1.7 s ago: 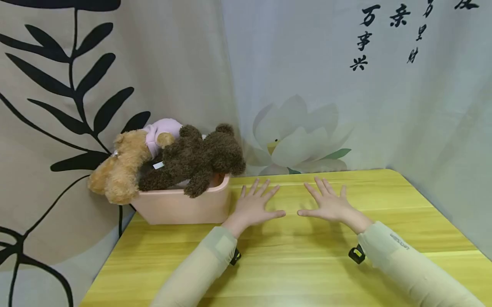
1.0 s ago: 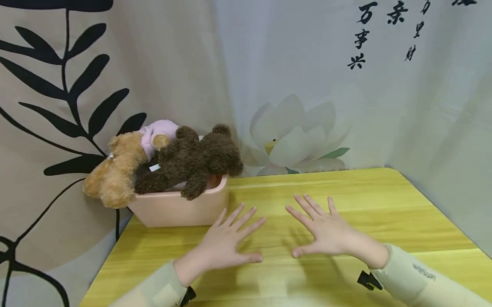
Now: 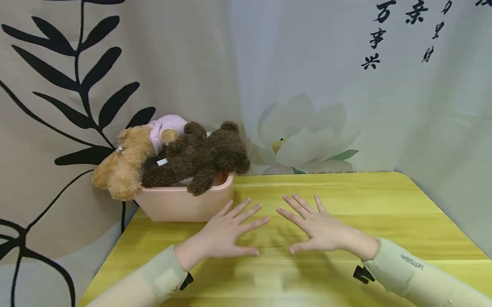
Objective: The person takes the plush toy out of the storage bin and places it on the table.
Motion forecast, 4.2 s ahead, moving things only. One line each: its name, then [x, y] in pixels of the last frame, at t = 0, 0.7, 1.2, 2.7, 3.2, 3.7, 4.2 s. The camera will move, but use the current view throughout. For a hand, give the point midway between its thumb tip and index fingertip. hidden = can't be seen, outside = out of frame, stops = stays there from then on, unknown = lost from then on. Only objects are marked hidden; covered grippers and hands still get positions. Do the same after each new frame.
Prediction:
dark brown teddy bear: [199, 157] [199, 157] [199, 157] [232, 107] [287, 126] [286, 186] [280, 198]
left hand: [259, 234] [207, 198] [184, 191] stops

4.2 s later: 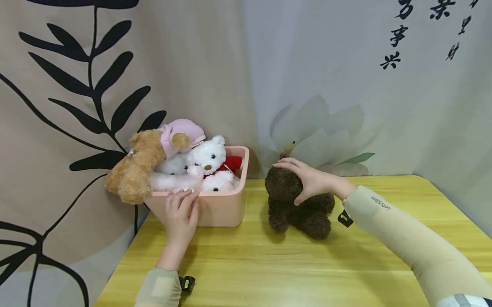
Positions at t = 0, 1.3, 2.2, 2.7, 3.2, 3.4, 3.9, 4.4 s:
dark brown teddy bear: [296, 205] [279, 180] [279, 176] [268, 163] stops
right hand: [279, 183] [278, 150] [274, 146] [250, 120] [194, 131] [186, 132] [176, 137] [183, 139]

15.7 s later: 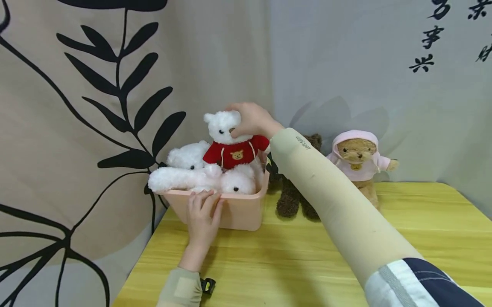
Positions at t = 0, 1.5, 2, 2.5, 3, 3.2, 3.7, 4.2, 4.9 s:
white teddy bear in red hoodie: [234, 148] [241, 140] [243, 125] [272, 99] [327, 152] [363, 165] [444, 175] [444, 180] [425, 181]
right hand: [224, 122] [244, 130] [251, 109] [286, 67] [334, 122] [366, 136] [442, 148] [441, 158] [414, 162]

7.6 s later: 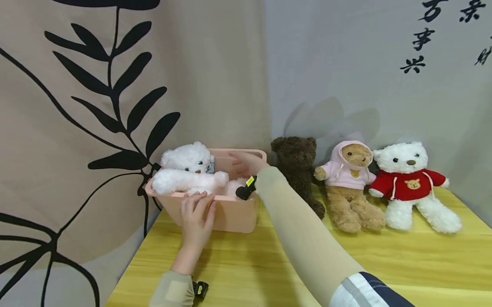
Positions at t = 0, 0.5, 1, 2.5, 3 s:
pale pink teddy bear: [201, 182] [201, 182] [200, 182] [212, 162] [214, 169]

